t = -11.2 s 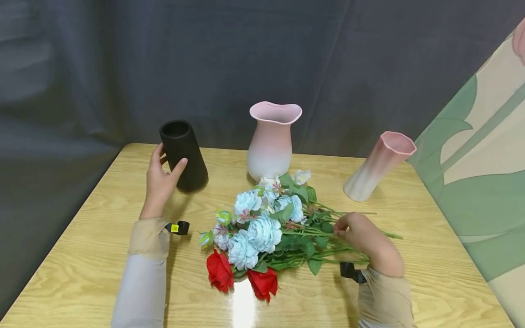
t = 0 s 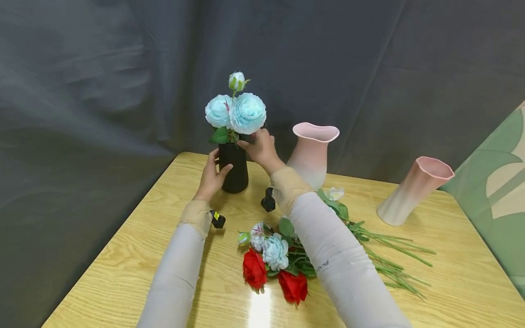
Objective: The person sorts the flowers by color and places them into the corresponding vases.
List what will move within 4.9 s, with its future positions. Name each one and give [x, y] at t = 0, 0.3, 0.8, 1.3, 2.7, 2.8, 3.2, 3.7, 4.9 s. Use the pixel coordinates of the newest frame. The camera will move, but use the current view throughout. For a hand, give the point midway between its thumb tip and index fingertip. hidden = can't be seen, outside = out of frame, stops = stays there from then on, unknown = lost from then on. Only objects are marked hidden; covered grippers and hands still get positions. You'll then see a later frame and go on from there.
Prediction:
right hand: [247, 136] [261, 136] [278, 138] [290, 144] [371, 160] [377, 163] [396, 175] [409, 190] [403, 217]

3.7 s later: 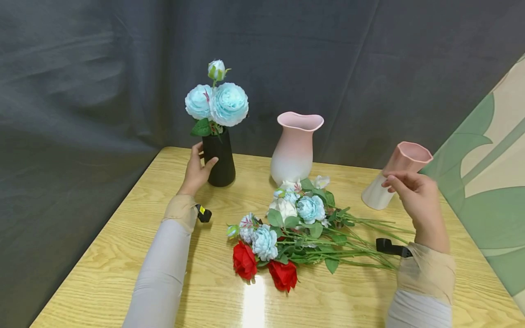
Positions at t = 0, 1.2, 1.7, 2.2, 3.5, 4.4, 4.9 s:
light blue peony stem: [310, 209] [310, 209] [310, 209] [310, 209] [315, 205] [328, 194] [322, 189]
right hand: [390, 177] [385, 203] [374, 213] [367, 220] [372, 216] [377, 205] [364, 198]

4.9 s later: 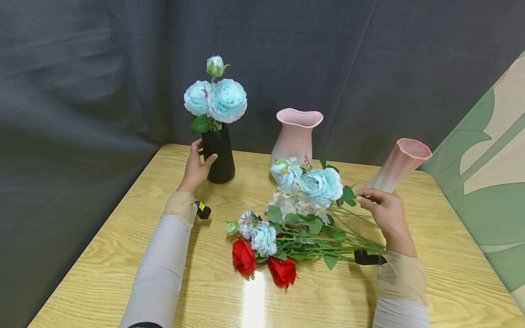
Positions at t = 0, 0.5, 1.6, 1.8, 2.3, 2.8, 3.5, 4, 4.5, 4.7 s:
light blue peony stem: [320, 185] [308, 179] [275, 184] [269, 185] [258, 182] [243, 182] [236, 186] [243, 164] [234, 144] [228, 139]
right hand: [363, 194] [344, 188] [313, 179] [307, 179] [294, 175] [283, 175] [273, 174] [273, 167] [265, 153] [259, 146]

